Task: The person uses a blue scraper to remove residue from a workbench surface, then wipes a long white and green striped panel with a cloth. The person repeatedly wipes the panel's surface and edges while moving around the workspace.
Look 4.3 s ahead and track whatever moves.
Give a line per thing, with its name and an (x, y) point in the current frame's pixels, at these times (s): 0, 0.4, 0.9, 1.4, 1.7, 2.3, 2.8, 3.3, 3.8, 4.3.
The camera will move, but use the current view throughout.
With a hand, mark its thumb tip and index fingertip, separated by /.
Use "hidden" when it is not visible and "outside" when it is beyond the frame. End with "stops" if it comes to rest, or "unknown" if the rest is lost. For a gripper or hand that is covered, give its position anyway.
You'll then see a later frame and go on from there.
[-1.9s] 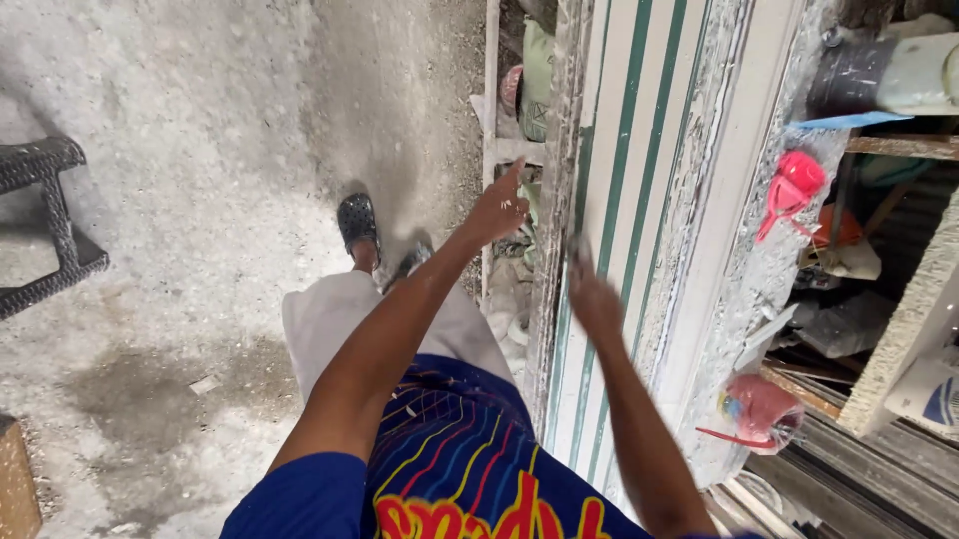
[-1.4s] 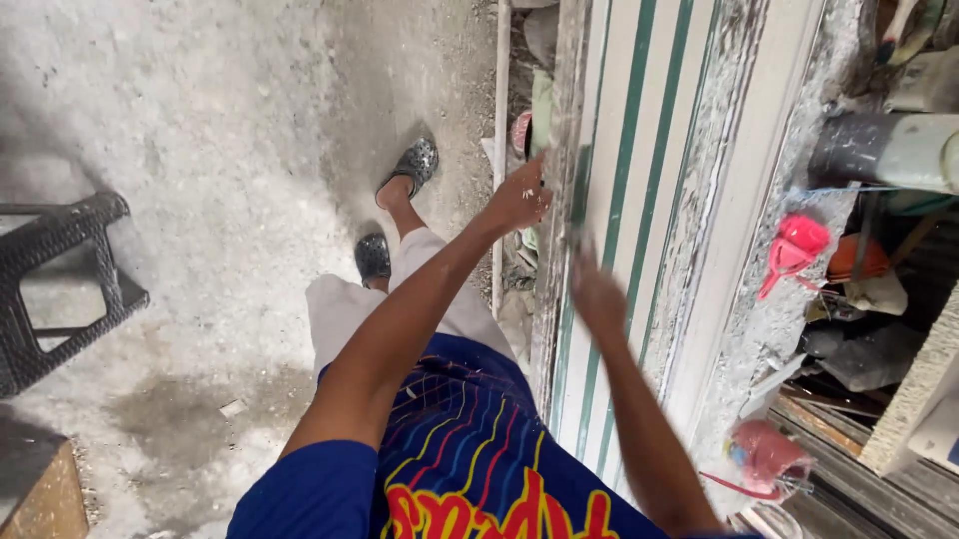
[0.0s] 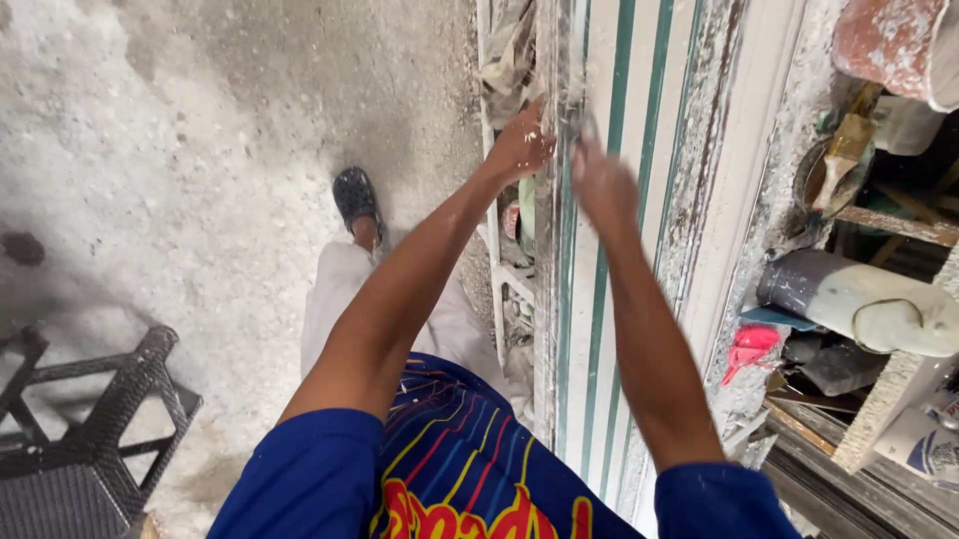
small hand scraper: (581, 129) (582, 178) (586, 8) outside outside outside (598, 80) outside (575, 143) (534, 262)
left hand: (556, 134)/(546, 99) (567, 87)/(562, 44) outside outside outside outside outside outside outside (579, 43)/outside
right hand: (571, 169)/(582, 165) (574, 208)/(582, 191) (578, 44)/(589, 22) outside outside outside (578, 96)/(600, 64) outside (552, 153)/(581, 147) (498, 274)/(527, 284)

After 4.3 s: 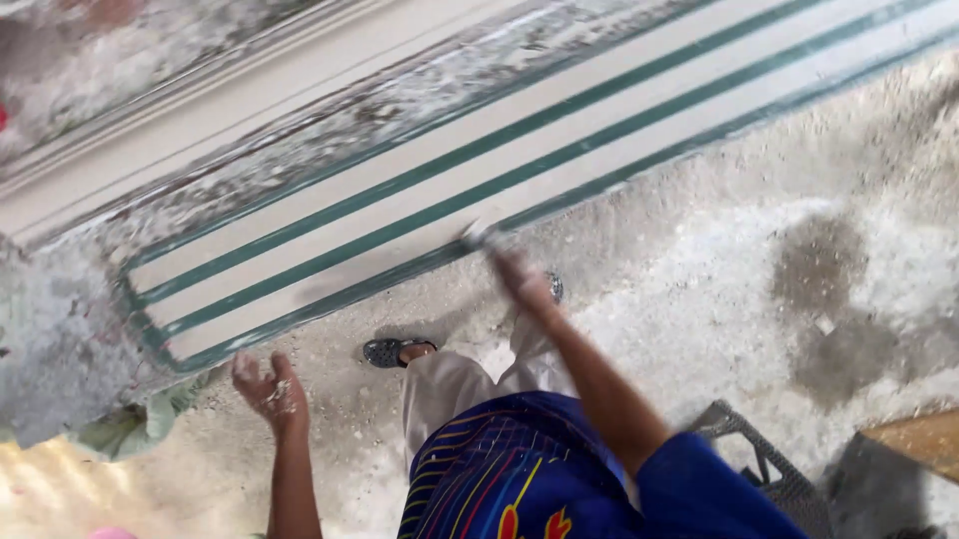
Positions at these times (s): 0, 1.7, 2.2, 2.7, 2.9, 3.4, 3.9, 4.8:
small hand scraper: (481, 240) outside outside outside outside outside outside outside
left hand: (280, 349)/(239, 349) (734, 64)/(682, 44) outside (929, 22)/(875, 10) outside/(885, 2) outside outside outside
right hand: (502, 274)/(505, 240) outside outside outside outside outside outside outside

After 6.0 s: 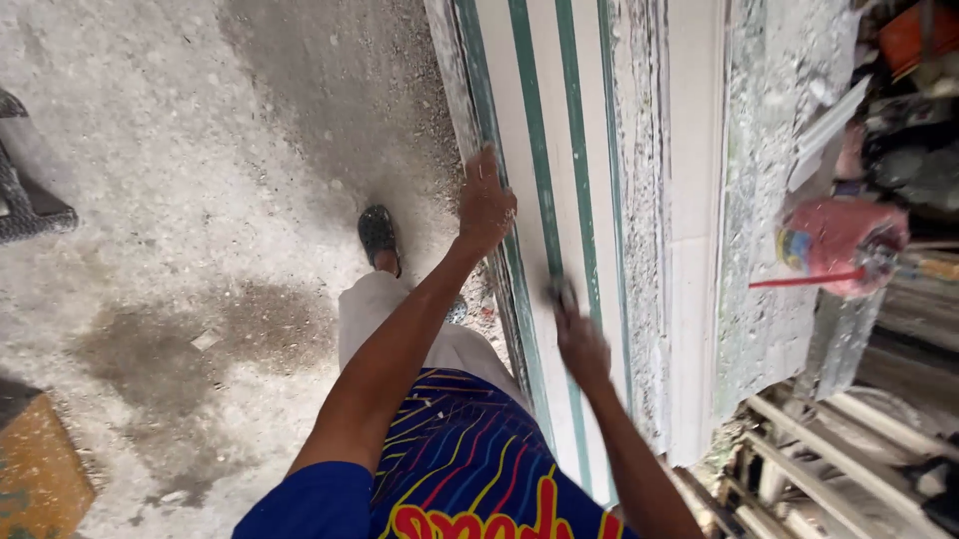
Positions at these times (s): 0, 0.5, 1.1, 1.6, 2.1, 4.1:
small hand scraper: (562, 295) (524, 71) (526, 108) outside (612, 74) (420, 37)
long white and green striped panel: (542, 135) (542, 135) (542, 135) (542, 135) (542, 135) outside
left hand: (507, 191)/(490, 144) (506, 194)/(488, 152) (500, 197)/(489, 165) (435, 82)/(429, 66) outside outside
right hand: (550, 300)/(562, 294) (511, 100)/(521, 93) (517, 124)/(527, 107) outside (607, 75)/(610, 86) (464, 104)/(452, 97)

